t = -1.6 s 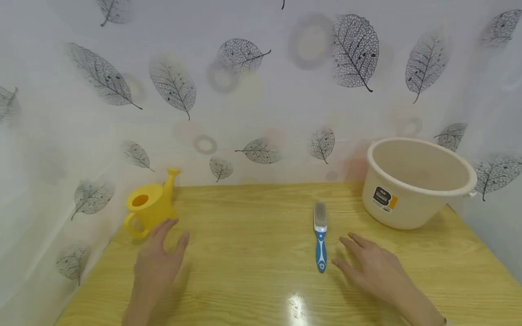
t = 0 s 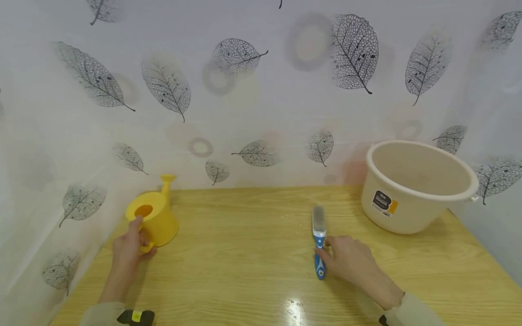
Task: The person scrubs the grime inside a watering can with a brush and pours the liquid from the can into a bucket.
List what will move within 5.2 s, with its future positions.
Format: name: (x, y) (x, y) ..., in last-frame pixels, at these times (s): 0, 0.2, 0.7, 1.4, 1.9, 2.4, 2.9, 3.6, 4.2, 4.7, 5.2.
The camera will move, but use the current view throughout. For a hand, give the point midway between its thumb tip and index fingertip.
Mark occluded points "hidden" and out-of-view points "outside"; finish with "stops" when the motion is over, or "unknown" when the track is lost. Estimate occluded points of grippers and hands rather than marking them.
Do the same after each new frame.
yellow watering can: (153, 219) (158, 218) (164, 221) (173, 220) (181, 214) (187, 213) (195, 215) (202, 215) (216, 216) (226, 215) (239, 216)
blue and white scrub brush: (319, 240) (319, 240) (319, 241) (319, 240) (324, 237) (329, 234) (329, 226) (328, 222) (322, 221) (308, 224) (300, 227)
left hand: (139, 229) (145, 229) (153, 229) (171, 238) (177, 238) (182, 240) (188, 242) (195, 243) (210, 242) (218, 240) (230, 241)
right hand: (321, 255) (320, 256) (319, 256) (320, 260) (328, 257) (333, 247) (336, 236) (335, 232) (327, 230) (316, 234) (309, 236)

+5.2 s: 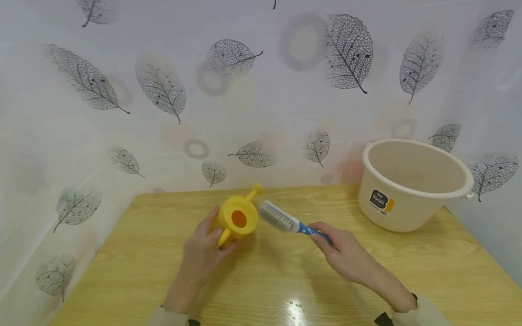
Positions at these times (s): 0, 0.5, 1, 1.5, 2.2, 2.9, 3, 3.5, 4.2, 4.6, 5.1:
yellow watering can: (237, 217) (246, 219) (253, 219) (256, 220) stops
blue and white scrub brush: (298, 227) (294, 230) (292, 231) (294, 227) (293, 223) (288, 225) (287, 225) (276, 225) (268, 227) stops
left hand: (227, 243) (237, 245) (243, 246) (245, 244) (248, 243) (253, 247) stops
right hand: (307, 236) (303, 237) (301, 237) (305, 232) (306, 221) (298, 224) (297, 225) (286, 227) (276, 228) stops

